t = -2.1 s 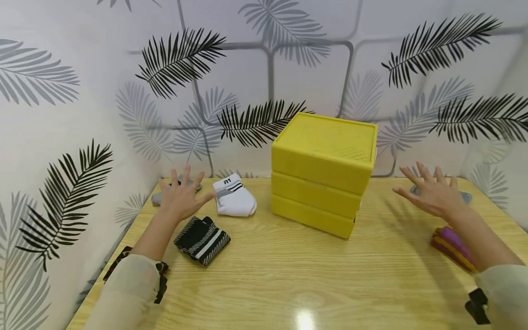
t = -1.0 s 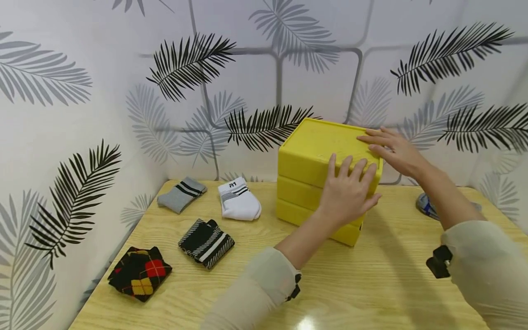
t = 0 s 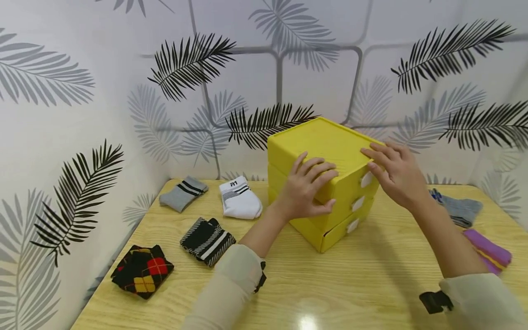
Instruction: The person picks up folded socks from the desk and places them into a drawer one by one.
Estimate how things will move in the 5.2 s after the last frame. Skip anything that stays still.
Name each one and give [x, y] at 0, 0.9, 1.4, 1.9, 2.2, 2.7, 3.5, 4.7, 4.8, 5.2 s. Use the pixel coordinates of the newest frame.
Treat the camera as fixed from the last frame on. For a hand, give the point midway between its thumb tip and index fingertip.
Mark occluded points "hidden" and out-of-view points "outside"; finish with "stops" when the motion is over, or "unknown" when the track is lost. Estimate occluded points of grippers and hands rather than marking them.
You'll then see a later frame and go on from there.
yellow drawer with white handle: [363, 180] [363, 180] [363, 180] [363, 180] [363, 180] [363, 180] [363, 180] [317, 177] [317, 180] [320, 190]
left hand: [332, 184] [320, 179] [306, 175] [298, 171] [298, 170] [297, 138] [290, 134] unknown
right hand: [358, 159] [352, 175] [339, 172] [330, 169] [330, 169] [330, 170] [320, 176] [313, 174] [313, 176] [316, 185]

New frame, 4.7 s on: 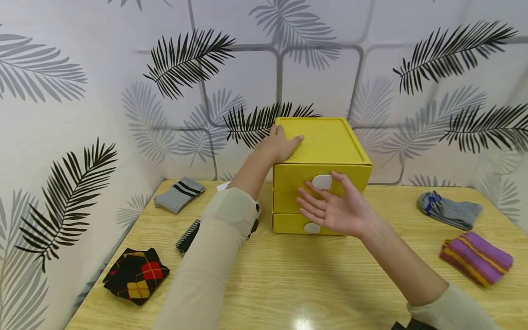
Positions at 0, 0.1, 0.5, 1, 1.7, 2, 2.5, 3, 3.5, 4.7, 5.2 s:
yellow drawer with white handle: [322, 180] [322, 183] [325, 193] [329, 206] [334, 221] [336, 226] [334, 238] stops
right hand: [315, 175] [316, 177] [319, 187] [323, 201] [329, 214] [331, 220] [328, 232] [327, 235] [334, 257] unknown

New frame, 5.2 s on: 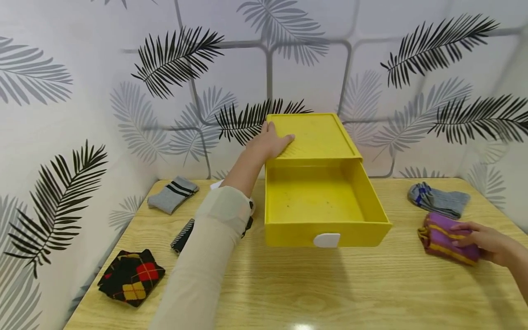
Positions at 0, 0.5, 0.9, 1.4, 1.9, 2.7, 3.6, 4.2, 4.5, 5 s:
purple socks with orange stripes: hidden [451, 236] [447, 233] [444, 217] [436, 200] [422, 167] [346, 183] [304, 196] [295, 200] [296, 201]

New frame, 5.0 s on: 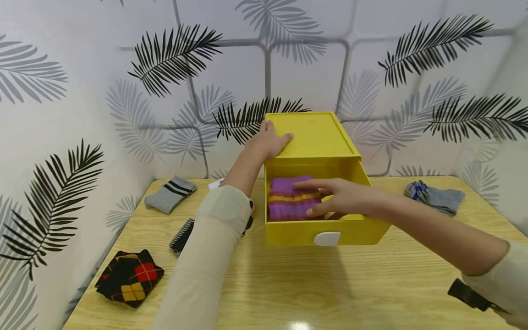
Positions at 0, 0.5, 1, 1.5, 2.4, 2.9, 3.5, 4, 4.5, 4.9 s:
gray socks with blue label: [435, 198] [435, 198] [435, 198] [432, 197] [419, 207] [418, 209] [416, 211] [416, 209] [422, 205] [421, 196]
right hand: [300, 197] [357, 166] [405, 157] [421, 191] [397, 209] unknown

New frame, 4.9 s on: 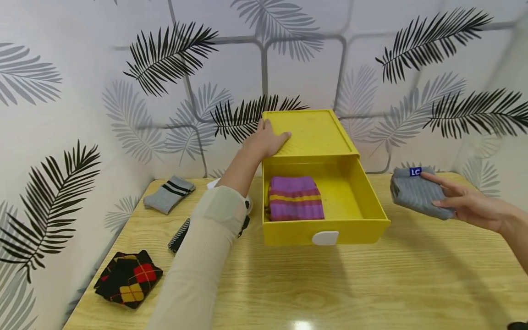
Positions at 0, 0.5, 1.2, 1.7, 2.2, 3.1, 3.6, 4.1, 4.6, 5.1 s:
yellow drawer with white handle: [325, 233] [325, 233] [325, 233] [325, 233] [325, 233] [325, 233] [325, 233] [324, 232] [325, 227] [322, 214]
gray socks with blue label: [421, 192] [413, 174] [385, 164] [349, 182] [334, 187] [333, 189] [320, 171] stops
right hand: [416, 184] [411, 170] [389, 158] [350, 171] [335, 179] [341, 186] [338, 209] [310, 233] [312, 223] [310, 212]

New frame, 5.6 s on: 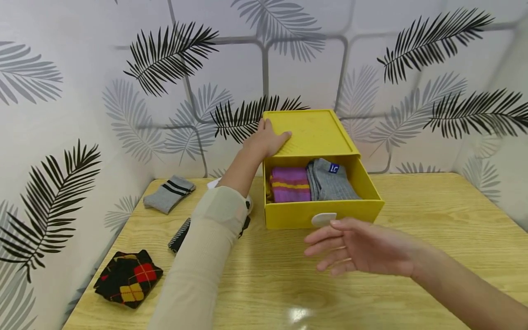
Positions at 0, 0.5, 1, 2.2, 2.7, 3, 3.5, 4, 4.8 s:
yellow drawer with white handle: [323, 215] [323, 215] [323, 215] [323, 212] [318, 194] [314, 182] [312, 171] stops
right hand: [318, 222] [316, 174] [309, 175] [310, 212] [306, 195] [303, 184] [300, 175] [299, 192] [301, 198]

